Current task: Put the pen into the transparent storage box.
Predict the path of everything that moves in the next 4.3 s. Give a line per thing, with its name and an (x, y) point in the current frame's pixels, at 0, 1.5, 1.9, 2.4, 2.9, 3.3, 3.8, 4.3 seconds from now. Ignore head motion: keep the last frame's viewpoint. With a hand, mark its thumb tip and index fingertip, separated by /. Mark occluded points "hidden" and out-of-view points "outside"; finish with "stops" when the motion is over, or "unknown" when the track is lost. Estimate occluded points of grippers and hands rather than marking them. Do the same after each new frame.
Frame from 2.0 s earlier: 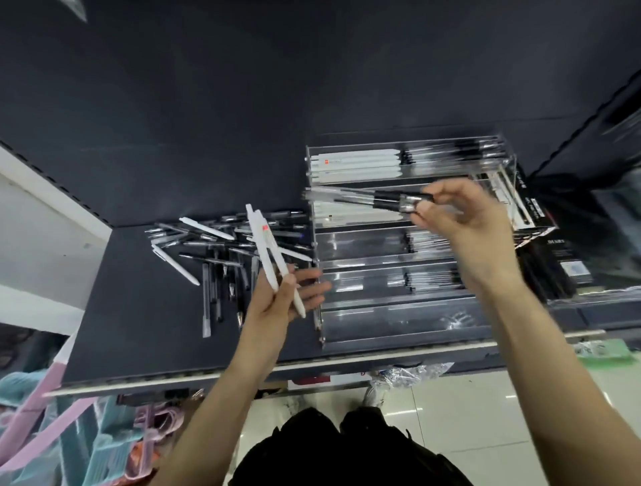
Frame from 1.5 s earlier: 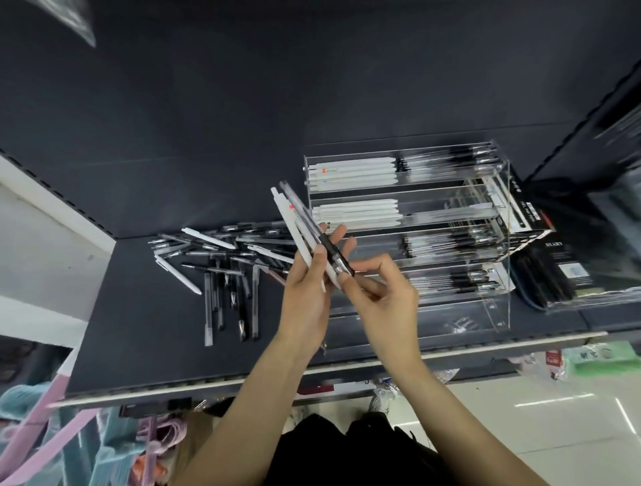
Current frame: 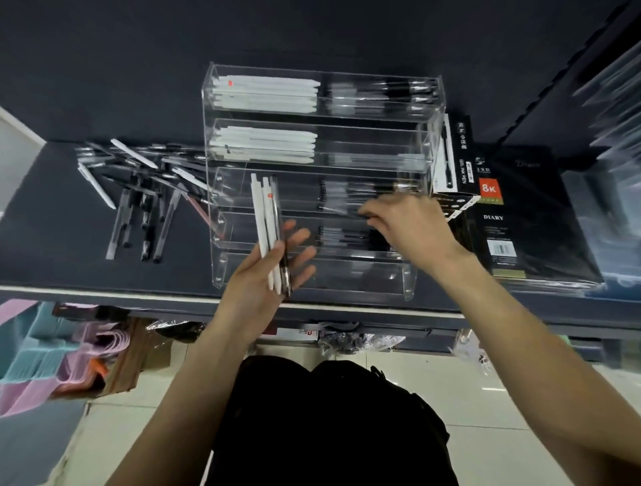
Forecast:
white pen with red label: (271, 235) (242, 264) (246, 255) (230, 225) (263, 186) (263, 203) stops
white pen with blue label: (260, 228) (229, 261) (237, 256) (219, 222) (176, 245) (196, 234) (247, 166) (267, 196)
clear pen with black grip: (282, 240) (346, 233) hidden hidden hidden hidden hidden hidden
left hand: (283, 241)/(299, 224) (255, 260)/(258, 242) (258, 250)/(262, 230) (232, 225)/(247, 201) (164, 245)/(186, 237) (190, 238)/(205, 225) (227, 197)/(218, 186) (208, 214)/(209, 205)
right hand: (365, 219)/(359, 207) (390, 235)/(376, 229) (365, 230)/(363, 232) (246, 257)/(236, 244) (282, 181)/(272, 173) (277, 189)/(268, 195) (272, 182)/(271, 173) (282, 186)/(287, 189)

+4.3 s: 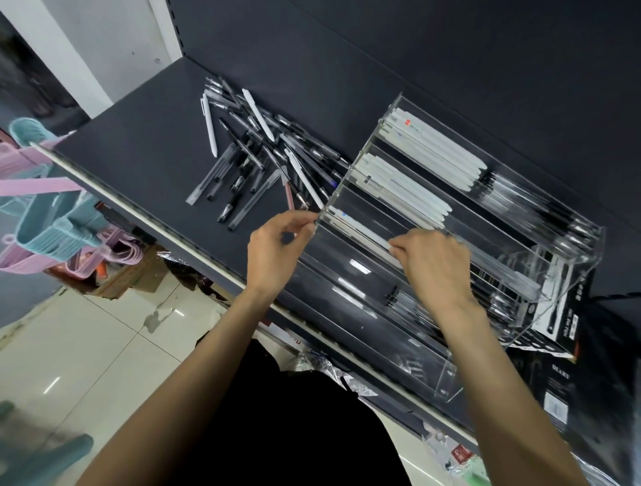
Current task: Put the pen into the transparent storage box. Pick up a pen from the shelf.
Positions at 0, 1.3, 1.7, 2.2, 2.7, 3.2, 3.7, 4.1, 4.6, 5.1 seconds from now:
white pen with blue label: (363, 229) (376, 224) stops
frosted translucent pen: (209, 175) (212, 170) (202, 167) (200, 166) (211, 133) (200, 138) (198, 145) (213, 154) (244, 180) (246, 215)
frosted translucent pen: (253, 200) (254, 201) (265, 212) (273, 196) (249, 192) (247, 158) (211, 160) (224, 166) (253, 200) (263, 232)
clear pen with black grip: hidden hidden (207, 166) (204, 169) (219, 130) (211, 134) (210, 137) (227, 148) (258, 179) (264, 206)
clear pen with black cap: hidden hidden hidden hidden (254, 165) (264, 127) (228, 128) (245, 134) (275, 169) (266, 214)
left hand: (312, 225)/(317, 216) (212, 187)/(207, 165) (189, 179)/(193, 169) (182, 165)/(191, 169) (199, 140)/(221, 142) (206, 142)/(223, 140) (202, 146)/(224, 145) (215, 159)/(235, 159) (244, 198)/(265, 204) (259, 232)/(284, 229)
right hand: (393, 238)/(392, 240) (244, 189)/(271, 182) (263, 195)/(280, 197) (276, 179)/(285, 179) (247, 177)/(243, 173) (246, 145)/(244, 145) (204, 149)/(211, 155) (222, 152)/(228, 152) (294, 140)/(309, 121) (303, 163)/(314, 144)

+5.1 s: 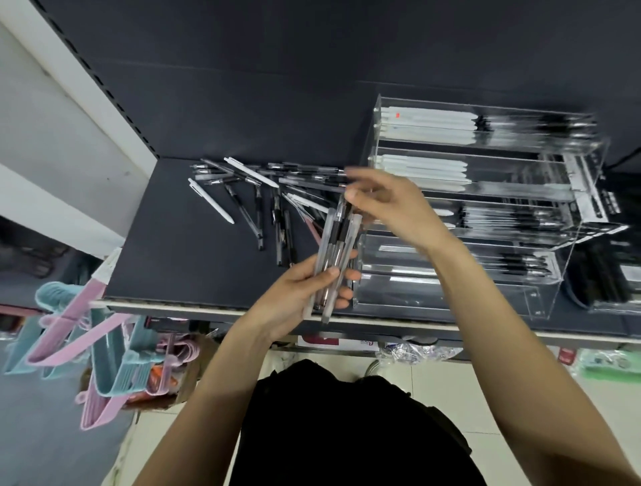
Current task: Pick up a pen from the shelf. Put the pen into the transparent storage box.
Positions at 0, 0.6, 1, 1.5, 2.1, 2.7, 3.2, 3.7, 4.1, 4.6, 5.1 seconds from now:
frosted translucent pen: (319, 261) (357, 168) (314, 202) (309, 218) (307, 208) (364, 186) (371, 204) (467, 231) (581, 284) (534, 317) (479, 259)
frosted translucent pen: (342, 267) (315, 258) (311, 222) (306, 228) (299, 216) (335, 201) (364, 208) (455, 226) (570, 281) (529, 309) (472, 253)
clear pen with black grip: (332, 246) (301, 238) (288, 213) (280, 211) (271, 203) (297, 213) (350, 211) (440, 218) (568, 269) (524, 301) (567, 259)
clear pen with black cap: (337, 251) (306, 233) (295, 211) (285, 204) (267, 181) (302, 200) (361, 218) (455, 212) (574, 270) (517, 302) (467, 251)
left hand: (339, 269)/(358, 254) (314, 260)/(328, 245) (316, 230)/(325, 213) (307, 223)/(325, 220) (307, 220)/(320, 204) (332, 233)/(340, 212) (368, 238)/(386, 226) (434, 257)/(455, 249) (562, 306)/(570, 295) (507, 317)/(518, 318) (451, 271)/(465, 268)
right hand: (344, 194)/(340, 174) (415, 160)/(416, 159) (333, 250)/(336, 242) (331, 257)/(326, 256) (330, 255)/(333, 251) (357, 247)/(355, 244) (370, 252)/(362, 257) (494, 262)/(509, 234) (589, 232)/(582, 210) (565, 289)/(560, 281) (598, 261)/(601, 253)

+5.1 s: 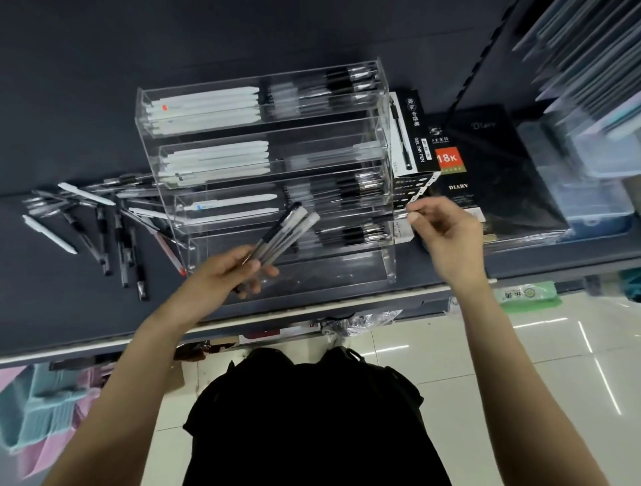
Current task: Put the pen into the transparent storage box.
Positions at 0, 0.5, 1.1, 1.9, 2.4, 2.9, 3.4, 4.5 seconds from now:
frosted translucent pen: (288, 241) (270, 231) (302, 257) (244, 233) (288, 247) (301, 225) (325, 143) hidden
frosted translucent pen: (279, 236) (261, 228) (296, 252) (238, 232) (283, 246) (305, 237) (276, 209) (339, 136)
clear pen with black grip: (369, 222) (347, 274) (342, 285) stops
clear pen with black cap: (270, 236) (255, 226) (291, 249) (330, 273) (334, 278) stops
left hand: (258, 261)/(275, 254) (244, 252)/(259, 243) (276, 269)/(292, 259) (219, 256)/(233, 235) (267, 261)/(270, 255) (278, 245)/(286, 225) (251, 222)/(261, 208) (305, 142)/(318, 138)
right hand: (410, 215)/(407, 207) (381, 263)/(377, 257) (378, 249)/(362, 243) (398, 293)/(377, 283) (391, 272)/(373, 269) (343, 215)/(335, 209) (362, 136)/(356, 138) (390, 148)/(377, 136)

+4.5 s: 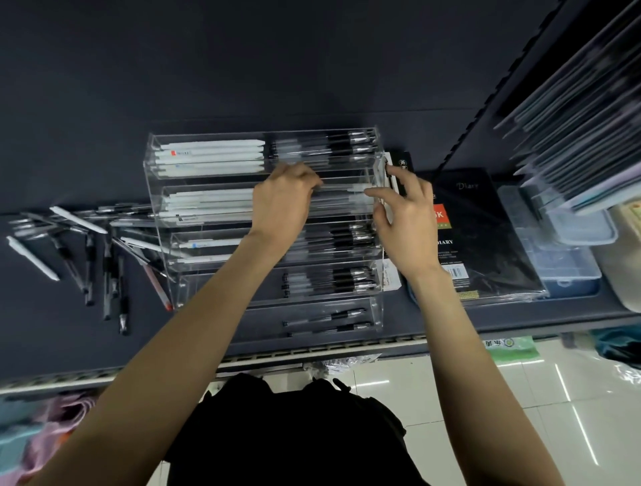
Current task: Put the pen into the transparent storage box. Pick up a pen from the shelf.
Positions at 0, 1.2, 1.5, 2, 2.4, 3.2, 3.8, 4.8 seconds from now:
white pen with blue label: (33, 259) (33, 259) (35, 254) (34, 286) (28, 298) (34, 283) (58, 317) (32, 351)
bunch of black-and-clear pens: hidden (114, 284) (109, 279) (129, 293) (123, 288) (46, 281) (73, 308) (49, 337)
left hand: (303, 193)/(316, 190) (47, 275)/(21, 259) (69, 262)/(46, 252) (35, 291)/(20, 284) (28, 289)/(38, 295) (38, 268)/(50, 256) (71, 301)/(95, 292) (52, 340)/(83, 325)
right hand: (382, 206)/(371, 193) (107, 306)/(131, 277) (103, 296)/(126, 274) (116, 294)/(147, 278) (114, 284)/(133, 283) (39, 303)/(54, 305) (57, 286)/(84, 283) (48, 292)/(58, 285)

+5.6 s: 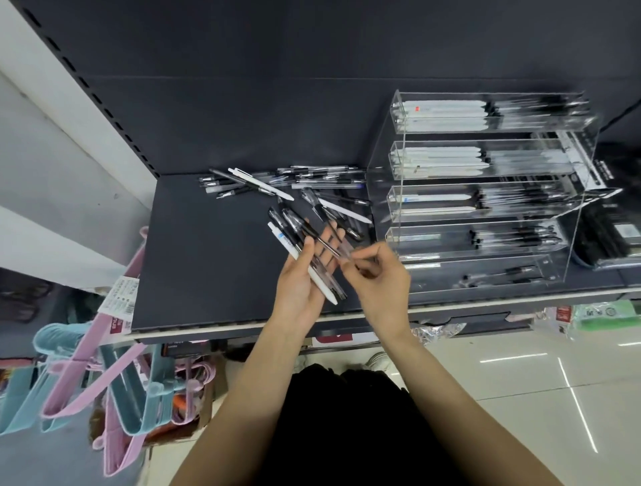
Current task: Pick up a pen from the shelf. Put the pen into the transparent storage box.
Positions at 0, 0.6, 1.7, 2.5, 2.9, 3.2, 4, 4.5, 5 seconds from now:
white pen with blue label: (302, 264) (294, 258) (331, 186) (345, 259) (408, 304) (473, 286) (463, 193) (451, 199) (471, 197)
bunch of black-and-clear pens: (314, 253) (305, 242) (297, 237) (328, 254) (398, 283) (461, 265) (406, 214) (432, 230) (499, 233)
left hand: (313, 237)/(326, 225) (314, 236)/(322, 225) (305, 230)/(311, 214) (343, 252)/(354, 247) (409, 291)/(421, 291) (480, 274)/(492, 276) (417, 206)/(424, 200) (443, 229)/(449, 222) (514, 229)/(517, 233)
right hand: (340, 261)/(352, 260) (324, 278)/(332, 276) (363, 220)/(363, 223) (354, 265)/(366, 253) (420, 238)/(406, 236) (487, 243)/(470, 239) (478, 188)/(477, 184) (465, 191)/(459, 189) (533, 227)/(538, 215)

